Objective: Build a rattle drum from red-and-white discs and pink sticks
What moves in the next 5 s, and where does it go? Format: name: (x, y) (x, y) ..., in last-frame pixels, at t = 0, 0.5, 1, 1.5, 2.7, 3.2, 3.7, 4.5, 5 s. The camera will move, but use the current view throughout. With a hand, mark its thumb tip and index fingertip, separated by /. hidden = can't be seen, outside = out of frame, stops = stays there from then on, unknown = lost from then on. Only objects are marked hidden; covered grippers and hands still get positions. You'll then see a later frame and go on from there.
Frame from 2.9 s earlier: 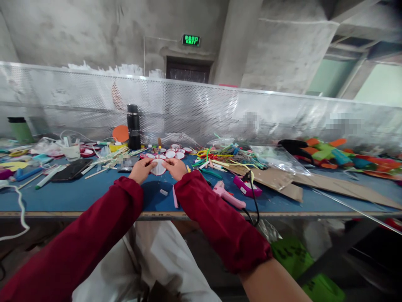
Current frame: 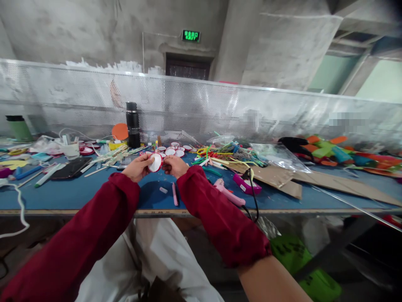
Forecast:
red-and-white drum disc: (155, 163) (151, 161) (160, 166) (159, 171) (148, 156) (148, 155) (156, 169) (154, 165) (153, 163)
left hand: (156, 159)/(155, 158) (155, 160)/(154, 158) (161, 165)/(160, 162) (159, 168)/(159, 166) (147, 154)/(146, 152) (150, 154)/(146, 153) (161, 165)/(159, 164) (158, 163)/(157, 161) unknown
right hand: (162, 161)/(164, 160) (156, 163)/(158, 160) (168, 155)/(171, 156) (168, 155)/(172, 152) (154, 172)/(155, 171) (156, 173)/(156, 171) (162, 165)/(159, 165) (159, 164)/(159, 160) (161, 160)/(157, 160)

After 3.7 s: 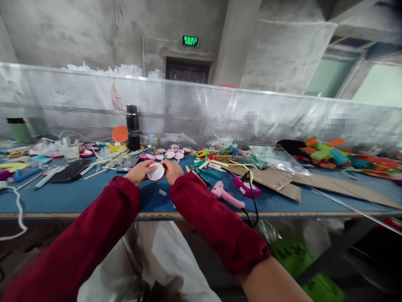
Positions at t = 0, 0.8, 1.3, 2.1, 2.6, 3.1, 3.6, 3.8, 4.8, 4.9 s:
red-and-white drum disc: (156, 171) (153, 167) (153, 165) (156, 168) (157, 170) (150, 163) (148, 159) (149, 159) (156, 169) (156, 170)
right hand: (162, 167)/(159, 168) (159, 166)/(159, 162) (161, 163)/(156, 162) (163, 158)/(163, 161) (164, 157)/(164, 159) (153, 167)/(154, 169) (156, 167)/(157, 169) (157, 166)/(158, 169) (158, 166)/(160, 167) (159, 166)/(161, 166)

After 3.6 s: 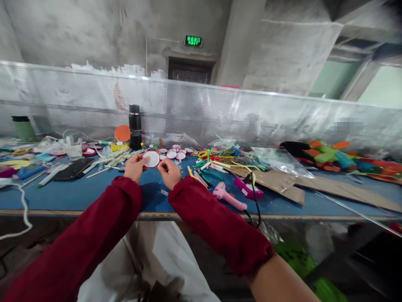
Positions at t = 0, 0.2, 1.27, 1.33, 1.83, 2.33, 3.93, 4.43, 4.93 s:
red-and-white drum disc: (151, 159) (151, 158) (158, 169) (158, 170) (160, 171) (160, 173) (160, 176) (159, 167) (158, 172)
left hand: (152, 155)/(147, 157) (153, 155)/(146, 157) (161, 165)/(160, 164) (162, 166)/(160, 165) (163, 168)/(161, 167) (163, 170)/(161, 167) unknown

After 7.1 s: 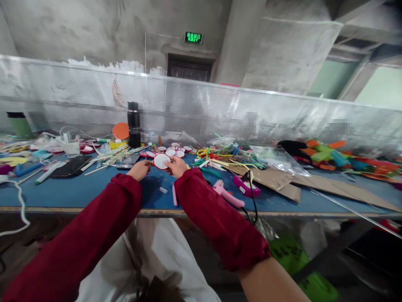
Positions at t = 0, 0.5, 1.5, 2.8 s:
red-and-white drum disc: (162, 161) (162, 163) (155, 168) (165, 168)
left hand: (152, 164)/(154, 167) (153, 162)/(154, 167) (154, 159)/(155, 161) (145, 171)/(144, 174)

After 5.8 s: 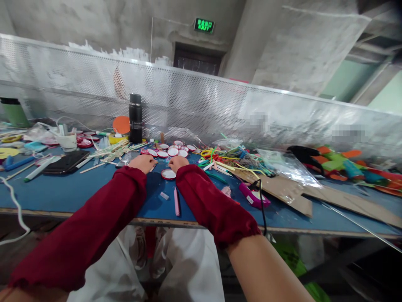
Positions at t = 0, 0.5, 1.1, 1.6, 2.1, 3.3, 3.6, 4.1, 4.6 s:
red-and-white drum disc: (168, 174) (168, 175) (165, 178) (162, 170) (165, 162) (162, 174) stops
right hand: (170, 165)/(170, 166) (179, 157)/(179, 157) (183, 161)/(183, 162) (179, 162)/(181, 164) (172, 157)/(172, 157) (181, 164)/(181, 167) (172, 156)/(174, 156) unknown

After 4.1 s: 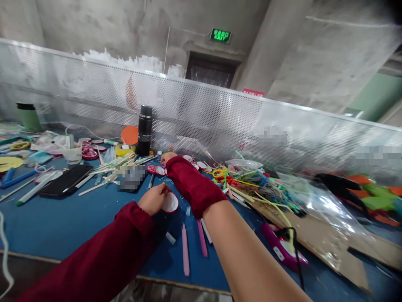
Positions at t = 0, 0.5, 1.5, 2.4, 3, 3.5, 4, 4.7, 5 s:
red-and-white drum disc: (169, 202) (170, 200) (170, 209) (167, 206) (163, 205) (166, 205) (166, 207) (167, 204) (163, 190)
left hand: (168, 192)/(170, 194) (169, 189)/(171, 193) (184, 193)/(177, 193) (180, 191)/(177, 189) (176, 193)/(173, 194) (180, 193)/(176, 191) (180, 191)/(176, 197) (180, 188)/(172, 191) (161, 176)/(163, 180)

